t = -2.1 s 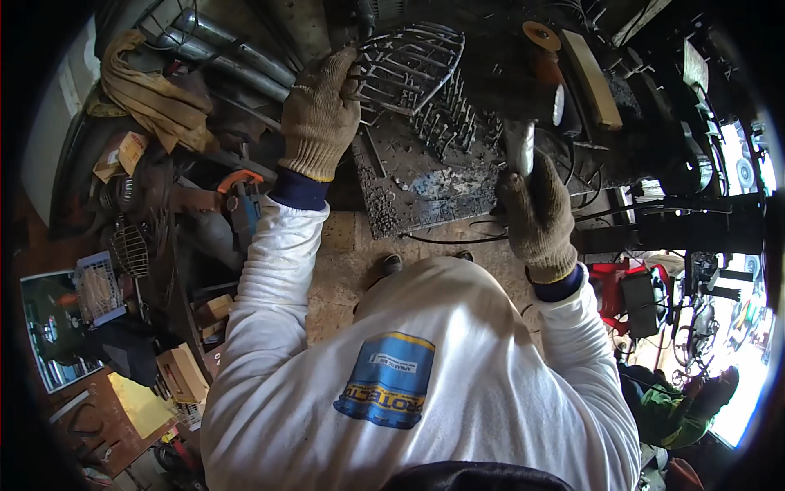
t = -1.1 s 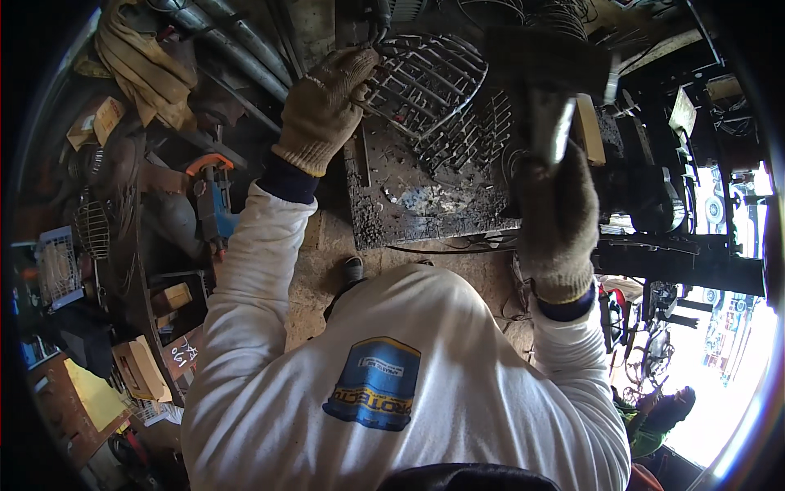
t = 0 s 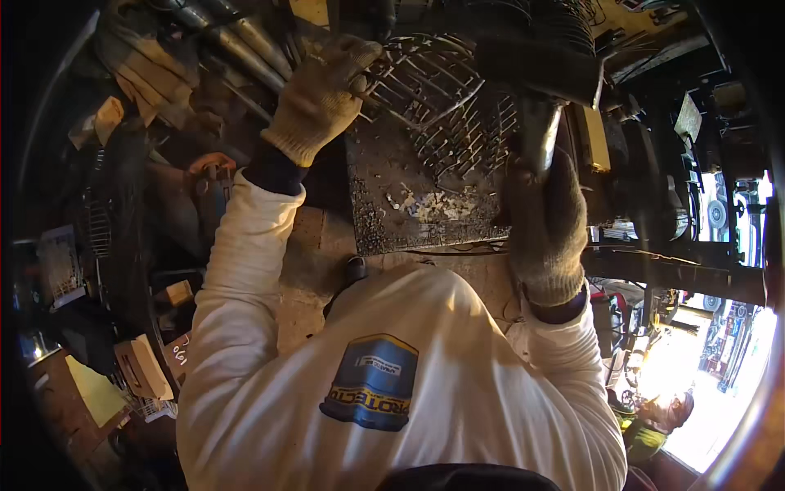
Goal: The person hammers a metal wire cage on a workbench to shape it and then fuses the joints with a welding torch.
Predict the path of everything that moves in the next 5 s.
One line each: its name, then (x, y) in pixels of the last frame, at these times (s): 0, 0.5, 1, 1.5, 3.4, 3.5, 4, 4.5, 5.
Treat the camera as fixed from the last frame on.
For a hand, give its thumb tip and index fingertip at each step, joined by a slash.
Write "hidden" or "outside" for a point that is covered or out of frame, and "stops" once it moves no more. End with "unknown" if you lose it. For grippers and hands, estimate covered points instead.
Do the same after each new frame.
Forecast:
domed metal wire cage: (423, 80) (435, 83) (432, 87) (432, 97) (432, 144) (435, 143) (426, 134) (430, 122) (434, 129)
metal-handled hammer: (538, 113) (562, 143) (538, 146) (552, 167) (525, 215) (526, 214) (531, 226) stops
left hand: (354, 72)/(378, 49) (365, 77)/(391, 52) (364, 88)/(391, 57) (363, 89)/(396, 65) (389, 156)/(382, 134) (359, 143)/(370, 137) (346, 113)/(374, 117) (339, 120)/(369, 121) (343, 135)/(375, 139)
right hand: (508, 170)/(515, 158) (505, 185)/(523, 155) (492, 190)/(498, 171) (540, 213)/(549, 184) (519, 252)/(542, 237) (520, 256)/(544, 242) (545, 256)/(561, 243) (553, 249)/(564, 236) (630, 252)/(632, 255)

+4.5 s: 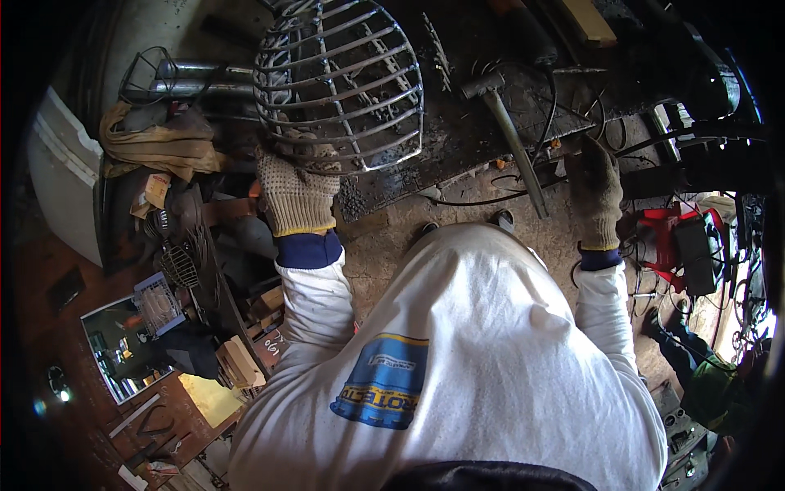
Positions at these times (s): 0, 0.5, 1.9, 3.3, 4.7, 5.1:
domed metal wire cage: (340, 86) (348, 89) (347, 109) (345, 141) (331, 157) (331, 159)
welding torch (clamp electrode holder): hidden hidden hidden (464, 226) (440, 213) (432, 210)
left hand: (261, 130)/(275, 120) (267, 140)/(284, 131) (269, 166)/(302, 148) (270, 161)/(303, 142) (275, 183)/(300, 181) (278, 184)/(301, 178)
right hand: (574, 158)/(584, 138) (688, 142)/(696, 147) (730, 176)/(730, 161) (454, 268)/(468, 229) (442, 238)/(450, 226) (437, 230)/(443, 227)

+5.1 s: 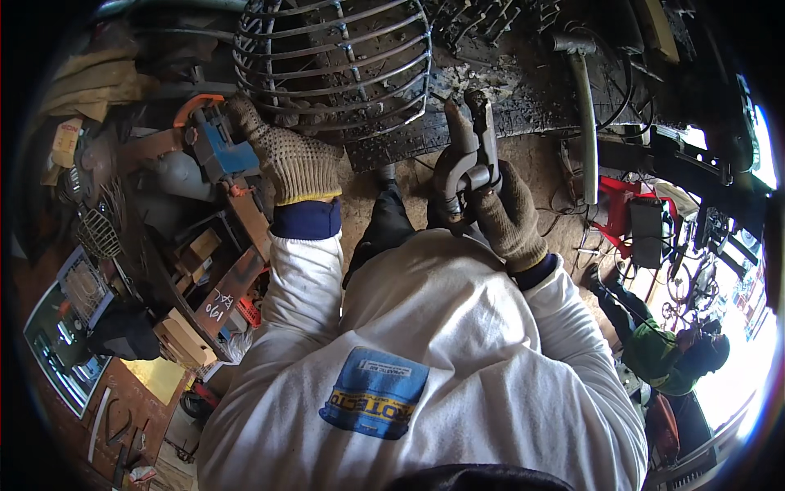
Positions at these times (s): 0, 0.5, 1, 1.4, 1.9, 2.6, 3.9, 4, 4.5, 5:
left hand: (239, 100)/(280, 91) (239, 101)/(279, 90) (241, 97)/(282, 85) (239, 97)/(280, 85) (237, 92)/(278, 78) (237, 93)/(278, 78) (237, 95)/(276, 78) (236, 95)/(275, 76) (237, 92)/(275, 73) (237, 103)/(274, 83)
right hand: (481, 186)/(473, 178) (473, 186)/(468, 167) (468, 183)/(471, 162) (470, 183)/(471, 164) (464, 187)/(472, 163) (479, 189)/(471, 172) (484, 182)/(476, 170) (481, 182)/(473, 170) (478, 182)/(471, 171) (472, 182)/(462, 167)

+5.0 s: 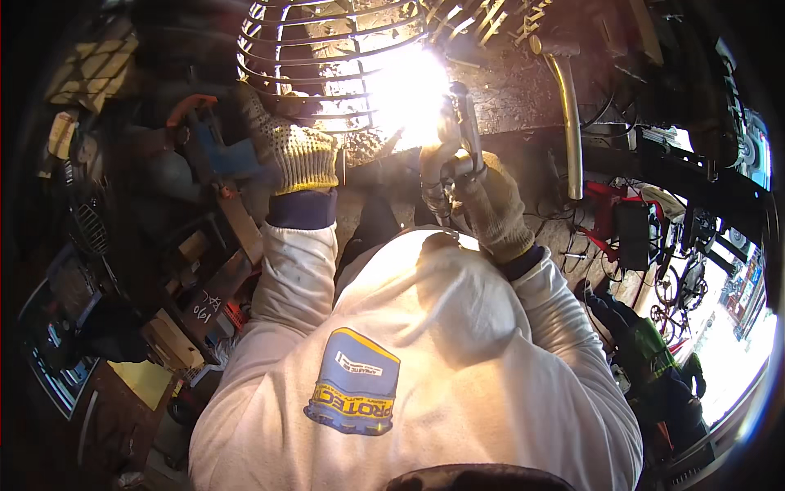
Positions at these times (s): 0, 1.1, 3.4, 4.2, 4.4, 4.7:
left hand: (236, 97)/(273, 80) (227, 73)/(260, 52) (237, 89)/(265, 77) (238, 83)/(268, 74) stops
right hand: (461, 177)/(450, 164) (473, 180)/(459, 161) (467, 175)/(452, 161) (477, 174)/(457, 158) (469, 172)/(453, 161) (463, 174)/(450, 163)

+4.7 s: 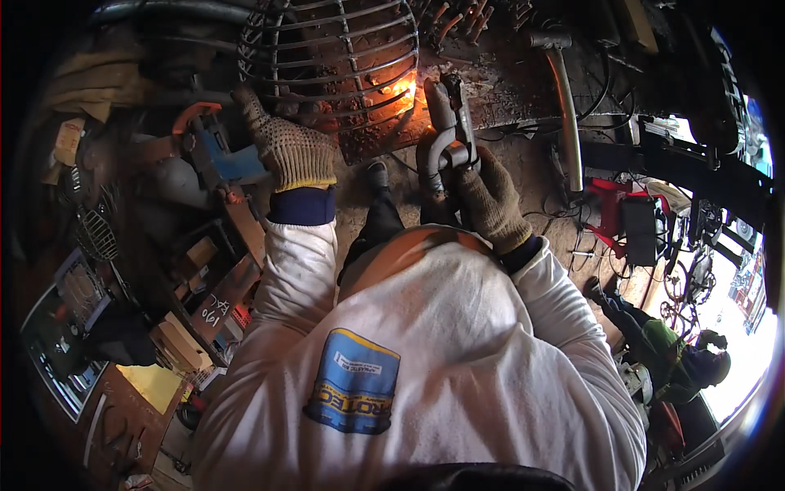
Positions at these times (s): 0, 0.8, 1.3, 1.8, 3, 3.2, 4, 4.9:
welding torch (clamp electrode holder): (449, 137) (455, 137) (459, 137) (442, 144) (445, 159) (460, 139) (443, 140) (449, 154)
left hand: (241, 84)/(268, 80) (241, 83)/(263, 86) (241, 77)/(269, 76) (234, 78)/(255, 74) (249, 73)/(256, 68) (246, 72)/(260, 71) (242, 80)/(265, 73) (247, 49)/(265, 39)
right hand: (460, 166)/(448, 157) (454, 166)/(441, 156) (471, 164)/(458, 154) (459, 173)/(447, 163) (455, 168)/(443, 161) (480, 165)/(458, 154) (464, 162)/(447, 161) (472, 180)/(456, 172)

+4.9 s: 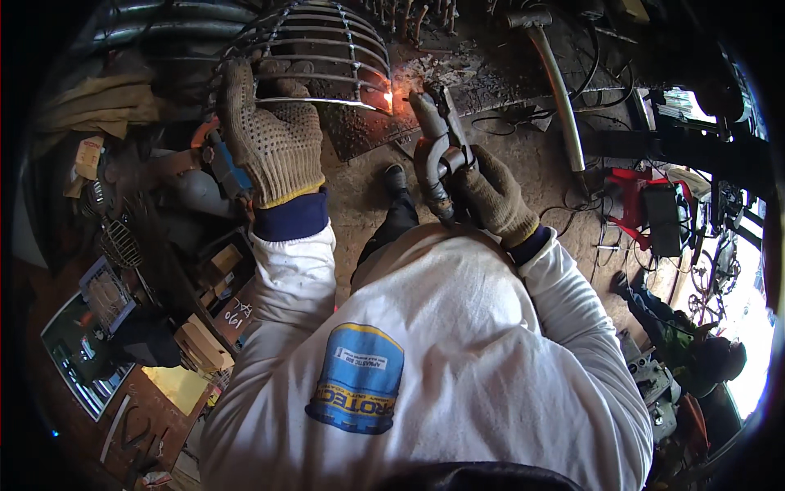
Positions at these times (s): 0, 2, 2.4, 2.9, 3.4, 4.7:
domed metal wire cage: (307, 61) (311, 64) (318, 65) (317, 71) (321, 68) (323, 72)
left hand: (233, 71)/(248, 60) (241, 77)/(264, 65) (247, 85)/(259, 75) (253, 100)/(256, 102) (257, 99)/(262, 96) (259, 101)/(268, 104)
right hand: (462, 170)/(450, 165) (465, 156)/(444, 155) (459, 157)/(445, 155) (457, 161)/(444, 161) (454, 157)/(441, 159) (458, 152)/(441, 154)

